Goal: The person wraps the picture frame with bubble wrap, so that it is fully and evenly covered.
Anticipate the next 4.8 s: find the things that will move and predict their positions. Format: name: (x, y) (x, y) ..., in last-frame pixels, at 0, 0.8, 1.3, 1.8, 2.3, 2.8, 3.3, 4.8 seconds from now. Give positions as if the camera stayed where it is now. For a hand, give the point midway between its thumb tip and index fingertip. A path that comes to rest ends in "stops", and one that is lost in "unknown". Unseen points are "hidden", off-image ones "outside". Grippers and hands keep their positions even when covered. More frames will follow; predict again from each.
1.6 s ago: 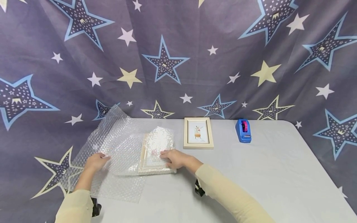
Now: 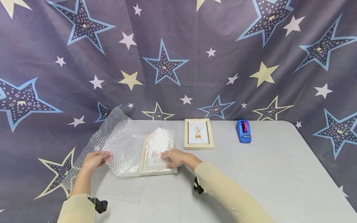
bubble wrap sheet: (143, 154) (148, 153) (157, 153) stops
left hand: (108, 153) (119, 142) (145, 141) (159, 148) (157, 149) (164, 156) (162, 158) (164, 166)
right hand: (160, 161) (161, 161) (160, 161) (161, 161) (162, 159) (168, 151) (168, 158) (215, 146)

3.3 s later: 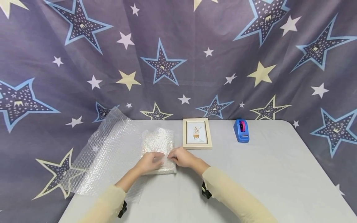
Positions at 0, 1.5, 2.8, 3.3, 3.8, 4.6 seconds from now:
left hand: (160, 158) (162, 166) stops
right hand: (166, 158) (213, 145) (241, 134) (243, 133) (242, 129) (238, 129)

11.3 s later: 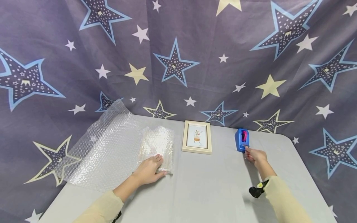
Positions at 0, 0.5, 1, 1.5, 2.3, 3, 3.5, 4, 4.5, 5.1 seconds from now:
strip of clear tape: (245, 147) (245, 148) (245, 150) (245, 150) (246, 156) (233, 146) (201, 142) (176, 141) (162, 145) (161, 148)
right hand: (242, 150) (240, 151) (241, 152) (241, 153) (245, 157) (229, 147) (198, 142) (173, 140) (160, 144) (160, 147)

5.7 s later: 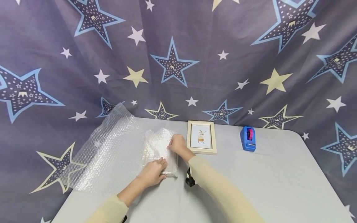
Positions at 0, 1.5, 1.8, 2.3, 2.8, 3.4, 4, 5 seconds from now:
bubble wrap sheet: (161, 152) (160, 153) (161, 153) (161, 152) (160, 153) (159, 153) (159, 153) (190, 148)
light wooden picture frame: (161, 155) (160, 156) (161, 156) (161, 156) (160, 156) (159, 156) (159, 156) (190, 151)
left hand: (163, 169) (163, 164) (159, 153) (159, 155) (158, 153) (140, 148) (139, 150) (167, 142)
right hand: (166, 148) (166, 154) (165, 154) (165, 154) (165, 153) (174, 151) (173, 153) (204, 147)

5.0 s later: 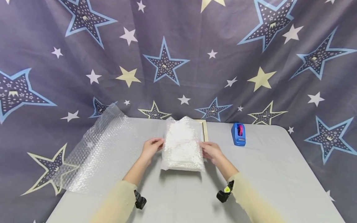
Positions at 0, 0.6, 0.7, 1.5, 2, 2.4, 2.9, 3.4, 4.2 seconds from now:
bubble wrap sheet: (183, 144) (221, 157) (224, 162) (233, 173) stops
light wooden picture frame: (183, 147) (221, 160) (224, 165) (233, 177) stops
left hand: (161, 139) (196, 151) (200, 154) (209, 166) (209, 166) (208, 165) (207, 165) (207, 164) (177, 148)
right hand: (197, 143) (232, 155) (237, 159) (248, 166) (248, 166) (247, 165) (245, 165) (246, 166) (234, 147)

